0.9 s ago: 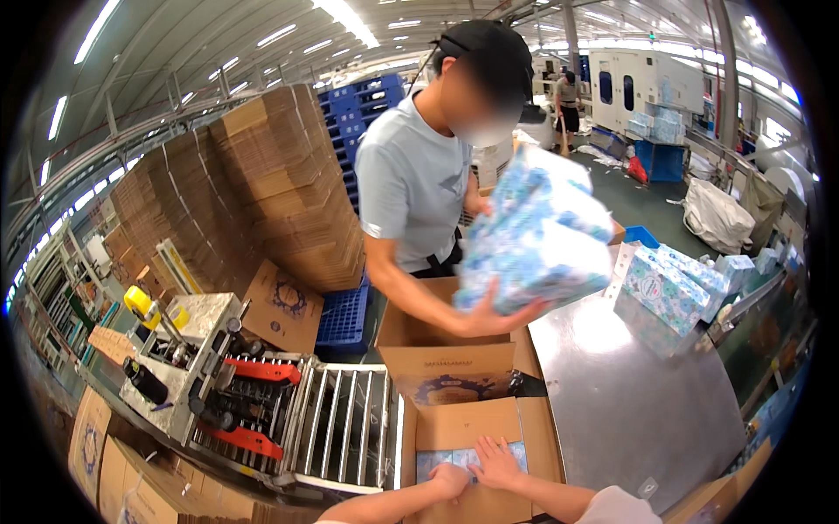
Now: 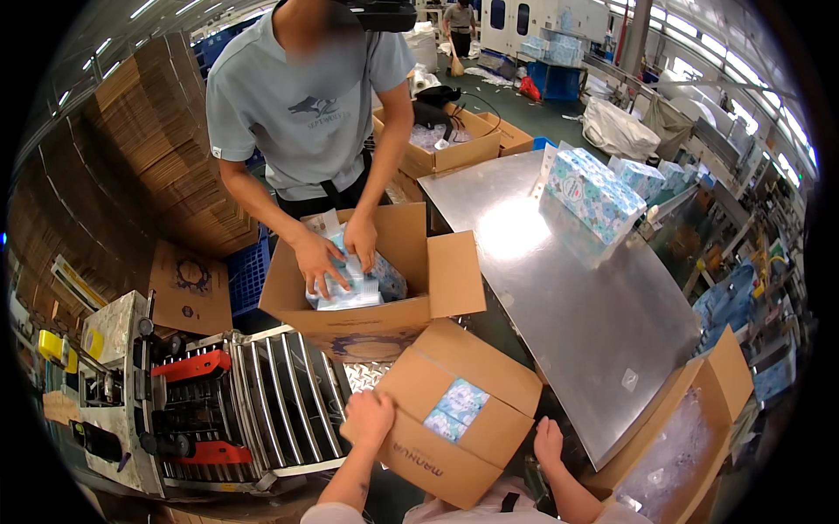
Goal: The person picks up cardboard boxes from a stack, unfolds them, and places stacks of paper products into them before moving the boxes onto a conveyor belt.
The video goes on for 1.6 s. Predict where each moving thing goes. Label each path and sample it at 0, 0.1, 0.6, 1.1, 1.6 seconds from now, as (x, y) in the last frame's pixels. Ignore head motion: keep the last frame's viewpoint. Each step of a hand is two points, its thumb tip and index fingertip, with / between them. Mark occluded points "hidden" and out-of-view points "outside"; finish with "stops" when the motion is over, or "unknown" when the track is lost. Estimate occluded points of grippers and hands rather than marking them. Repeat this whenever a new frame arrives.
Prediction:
filled brown MANHUA cardboard box: (456, 411) (451, 434) (445, 451) (375, 443) (217, 390)
left hand: (385, 395)/(375, 397) (377, 432)/(367, 433) (363, 433)/(363, 432) (298, 412)/(300, 424) (235, 381)/(215, 374)
right hand: (542, 417)/(538, 425) (528, 391)/(532, 393) (528, 449)/(518, 443) (454, 443)/(463, 431) (262, 379)/(277, 370)

